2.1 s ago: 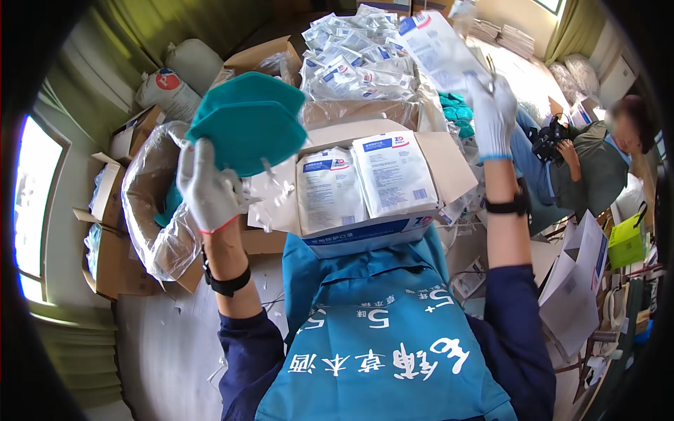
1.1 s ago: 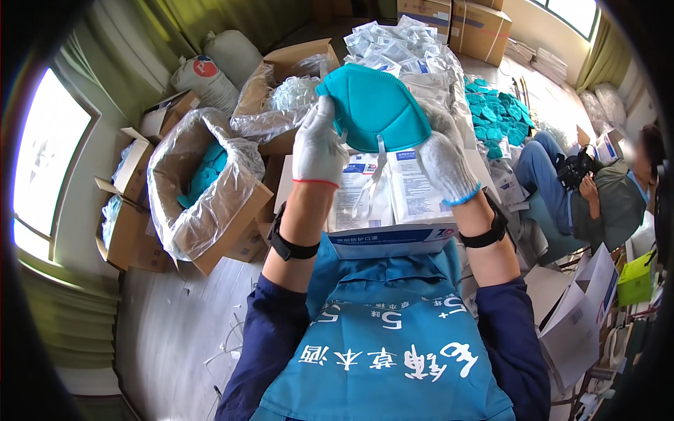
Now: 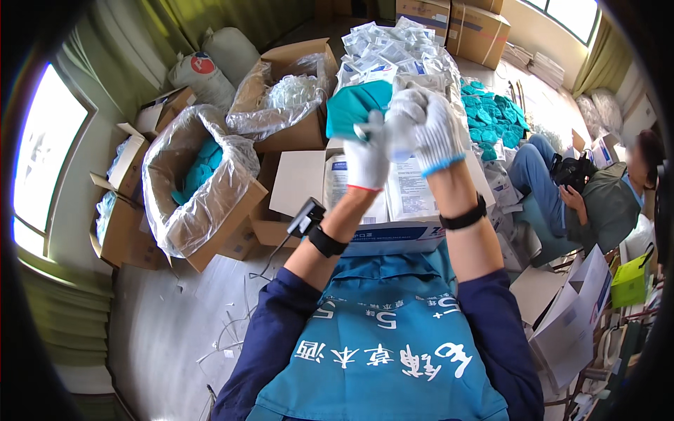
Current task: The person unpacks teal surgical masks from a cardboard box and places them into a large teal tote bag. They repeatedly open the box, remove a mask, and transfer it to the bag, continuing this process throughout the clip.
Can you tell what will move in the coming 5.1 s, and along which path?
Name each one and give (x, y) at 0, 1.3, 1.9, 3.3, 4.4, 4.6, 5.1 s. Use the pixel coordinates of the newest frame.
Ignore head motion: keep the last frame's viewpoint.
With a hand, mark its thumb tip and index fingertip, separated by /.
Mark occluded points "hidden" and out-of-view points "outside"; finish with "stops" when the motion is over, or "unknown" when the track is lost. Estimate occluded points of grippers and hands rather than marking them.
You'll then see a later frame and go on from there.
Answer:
teal folded mask: (356, 107) (348, 112) (353, 121) hidden hidden hidden hidden
bunch of white elastic straps: (400, 128) hidden (382, 119) (422, 144) (419, 144) (429, 146) (418, 314)
left hand: (375, 113)/(376, 112) (315, 97)/(321, 91) (370, 119)/(370, 120) (400, 162)/(389, 121) (413, 158)/(410, 174) (417, 174)/(412, 186) (385, 336)/(382, 335)
right hand: (417, 81)/(414, 87) (380, 111)/(376, 116) (373, 110)/(369, 115) (431, 90)/(416, 102) (439, 109)/(424, 111) (448, 111)/(435, 109) (415, 342)/(422, 330)

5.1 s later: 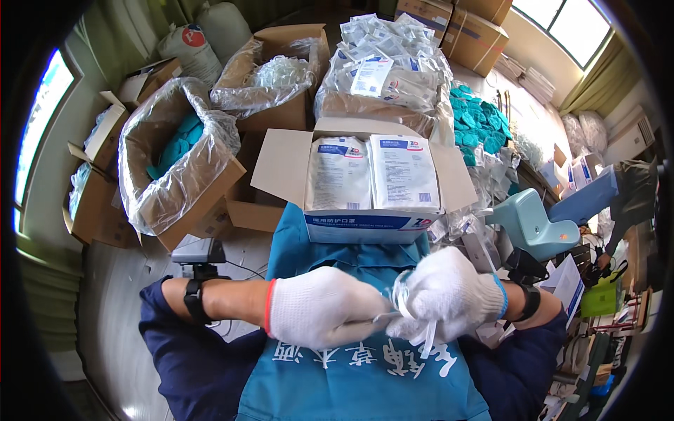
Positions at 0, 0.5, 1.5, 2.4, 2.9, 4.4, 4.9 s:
bunch of white elastic straps: (406, 305) (454, 287) (475, 198) (429, 223) (429, 237) (389, 203) (129, 149)
left hand: (374, 327)/(369, 325) (293, 305)/(284, 305) (461, 247)/(454, 241) (416, 223)/(409, 245) (421, 245)/(420, 258) (375, 211)/(381, 188) (161, 107)/(157, 95)
right hand: (402, 333)/(409, 322) (456, 277)/(462, 283) (503, 139)/(503, 168) (425, 225)/(422, 219) (418, 242)/(422, 254) (400, 194)/(380, 193) (411, 232)/(391, 241)

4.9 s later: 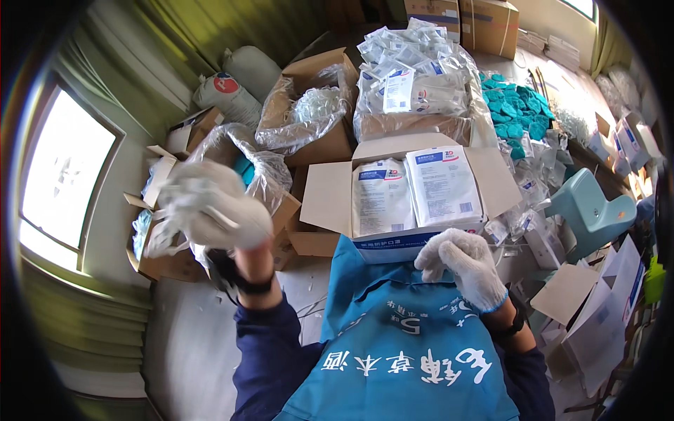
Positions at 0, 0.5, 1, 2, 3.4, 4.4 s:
white printed mask packet: (444, 185) (444, 185) (440, 187) (433, 189) (426, 196) (530, 145)
teal folded mask: hidden hidden hidden hidden (470, 112) (362, 137)
left hand: (200, 175)/(194, 166) (373, 138)/(368, 131) (422, 168)/(418, 168) (433, 162)/(424, 164) (396, 165)/(395, 171) (339, 131)/(352, 129)
right hand: (444, 247)/(427, 257) (457, 233)/(450, 237) (464, 214)/(461, 207) (437, 143)/(444, 148) (488, 126)/(481, 117) (555, 126)/(558, 125)

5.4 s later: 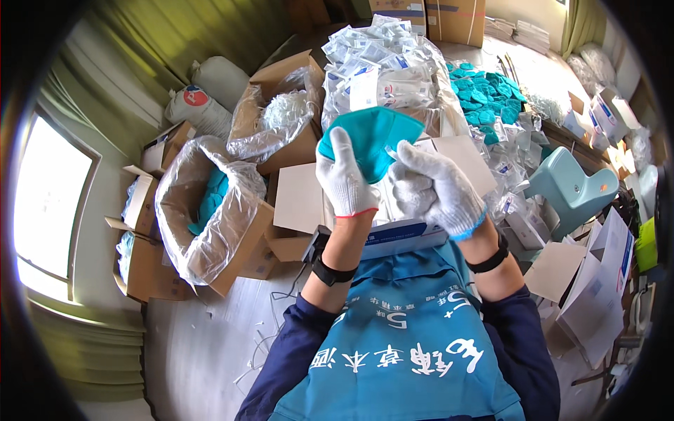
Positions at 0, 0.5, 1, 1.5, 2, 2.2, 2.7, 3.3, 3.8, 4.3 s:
teal folded mask: (371, 139) (433, 223) (372, 130) (321, 146) (446, 263) (274, 199) hidden hidden hidden hidden
bunch of white elastic straps: hidden hidden hidden (371, 210) (396, 166) (405, 150) (424, 115) (389, 144) (383, 162) (389, 177)
left hand: (335, 132)/(345, 125) (425, 225)/(407, 241) (346, 173)/(363, 163) (332, 146)/(332, 146) (430, 267)/(436, 258) (307, 204)/(308, 211) (222, 183)/(229, 174) (390, 173)/(403, 193) (376, 180)/(398, 191) (376, 191)/(373, 217)
right hand: (403, 150)/(391, 174) (497, 71)/(492, 72) (406, 122)/(404, 129) (366, 179)/(361, 191) (467, 68)/(460, 64) (467, 73)/(450, 72) (430, 72)/(412, 75) (382, 84)/(370, 93) (374, 100)/(368, 112) (381, 139)/(380, 148)

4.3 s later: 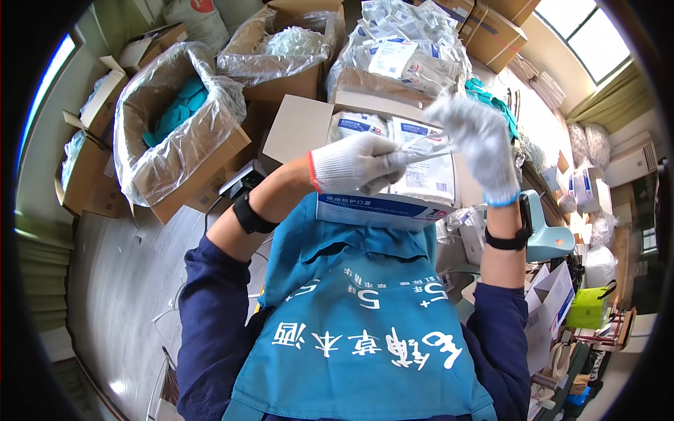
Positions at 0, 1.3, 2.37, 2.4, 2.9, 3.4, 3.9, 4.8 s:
bunch of white elastic straps: (430, 151) hidden (310, 25) (307, 24) hidden hidden hidden hidden
left hand: (409, 157)/(391, 183) (236, 142)/(233, 133) (314, 28)/(304, 15) (302, 12)/outside (356, 44)/(364, 48) (479, 94)/(475, 96) (452, 53)/(455, 59) (402, 137)/(392, 128)
right hand: (442, 111)/(431, 118) (486, 181)/(477, 165) (461, 175)/(445, 170) (460, 173)/(445, 168) (452, 189)/(440, 181) (440, 165)/(438, 146) (445, 167)/(447, 158) (450, 170)/(454, 162)

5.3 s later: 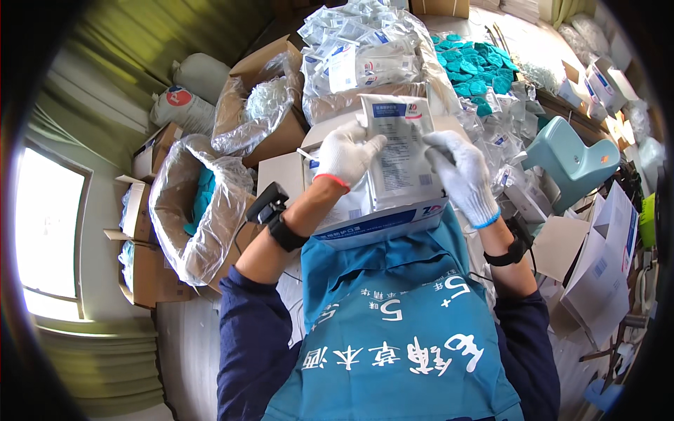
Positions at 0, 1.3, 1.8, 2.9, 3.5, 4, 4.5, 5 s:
white printed mask packet: (400, 149) (411, 172) (373, 122) hidden hidden hidden hidden hidden
teal folded mask: hidden (418, 169) (367, 111) (285, 97) (355, 107) (241, 106) (228, 123) (231, 123)
left hand: (381, 141)/(381, 137) (371, 197)/(376, 193) (314, 120)/(321, 117) (246, 122)/(255, 123) (362, 143)/(368, 133) (243, 127)/(278, 111) (232, 134)/(257, 138) (235, 133)/(256, 133)
right hand: (430, 153)/(433, 140) (427, 73)/(424, 80) (389, 153)/(384, 134) (488, 102)/(500, 85) (378, 118)/(366, 100) (331, 182)/(332, 190) (351, 176)/(343, 184) (348, 177)/(338, 183)

